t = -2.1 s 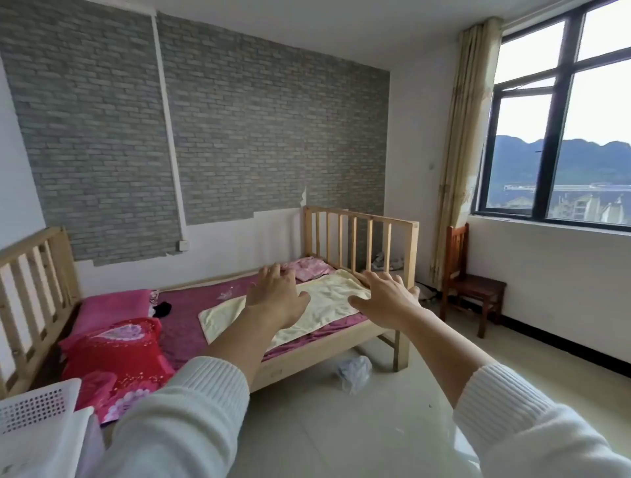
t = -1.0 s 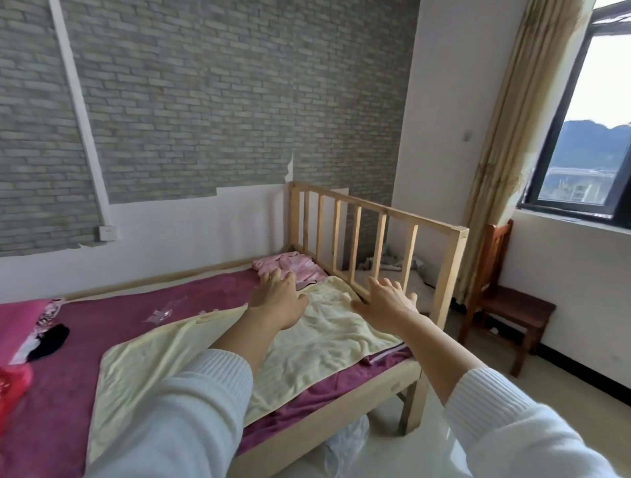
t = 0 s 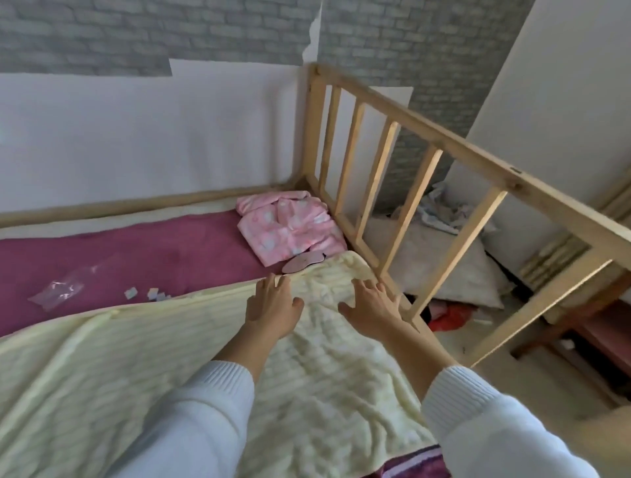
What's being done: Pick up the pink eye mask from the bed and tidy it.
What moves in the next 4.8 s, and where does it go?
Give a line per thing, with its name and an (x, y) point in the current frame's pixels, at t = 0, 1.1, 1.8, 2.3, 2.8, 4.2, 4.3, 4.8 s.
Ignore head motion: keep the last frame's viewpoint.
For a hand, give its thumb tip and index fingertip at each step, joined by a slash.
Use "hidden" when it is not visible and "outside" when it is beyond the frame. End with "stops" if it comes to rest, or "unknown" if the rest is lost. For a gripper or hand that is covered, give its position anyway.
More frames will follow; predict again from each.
pink eye mask: (303, 261) (303, 261) (294, 251) (282, 267) (282, 263) (286, 247) (285, 248) (281, 257)
left hand: (297, 296)/(288, 282) (295, 279)/(288, 268) (292, 247)/(283, 249) (274, 269)/(258, 268) (276, 263)/(258, 263) (279, 246)/(269, 253) (279, 249)/(273, 254) (275, 264)/(265, 264)
right hand: (338, 302)/(352, 286) (311, 262)/(304, 254) (294, 235)/(296, 243) (323, 279)/(326, 273) (320, 276)/(321, 273) (323, 254)/(317, 250) (323, 252)/(321, 254) (353, 213)/(334, 199)

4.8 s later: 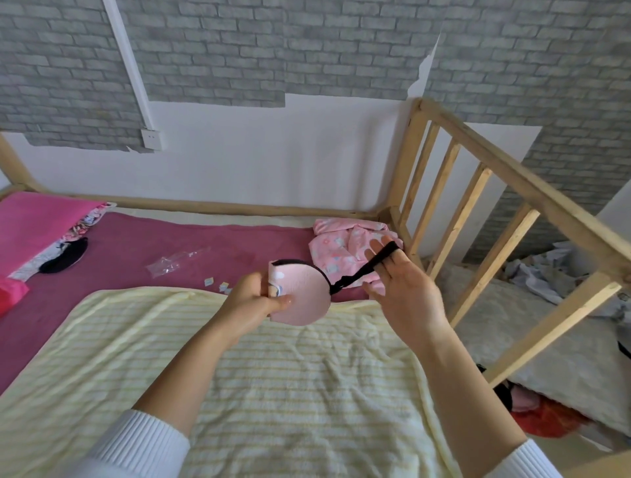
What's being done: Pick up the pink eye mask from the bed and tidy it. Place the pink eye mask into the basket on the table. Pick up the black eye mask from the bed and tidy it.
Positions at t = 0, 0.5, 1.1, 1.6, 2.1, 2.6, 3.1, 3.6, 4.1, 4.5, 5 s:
pink eye mask: (299, 292) (300, 290) (309, 281) (153, 361) outside hidden hidden hidden hidden hidden hidden
left hand: (293, 297)/(282, 294) (297, 292)/(299, 290) (312, 326)/(319, 321) (131, 437)/(136, 422) unknown
right hand: (382, 266)/(368, 246) (319, 322)/(326, 321) (305, 300)/(300, 302) (164, 394)/(145, 385) outside unknown

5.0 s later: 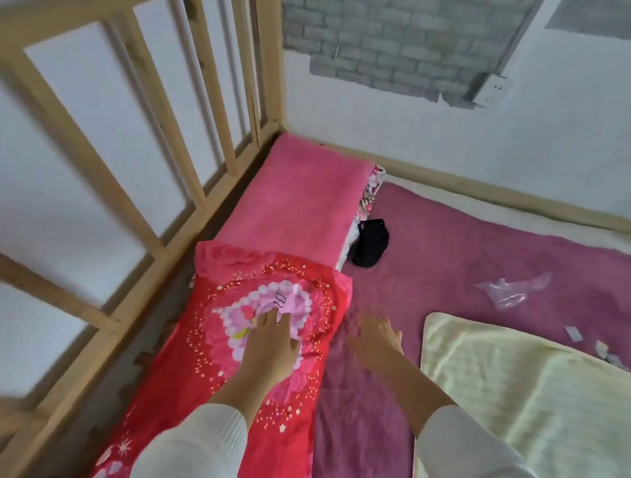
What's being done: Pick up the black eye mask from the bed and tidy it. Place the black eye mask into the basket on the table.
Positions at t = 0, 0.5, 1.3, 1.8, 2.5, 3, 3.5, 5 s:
black and lavender eye mask: (369, 243) (369, 243) (373, 271) (355, 343) outside hidden hidden hidden
left hand: (294, 335)/(288, 312) (325, 284)/(321, 266) (322, 270)/(317, 263) (335, 329)/(361, 322) outside unknown
right hand: (353, 334)/(355, 327) (364, 281)/(369, 279) (393, 280)/(396, 281) (399, 345)/(390, 339) outside unknown

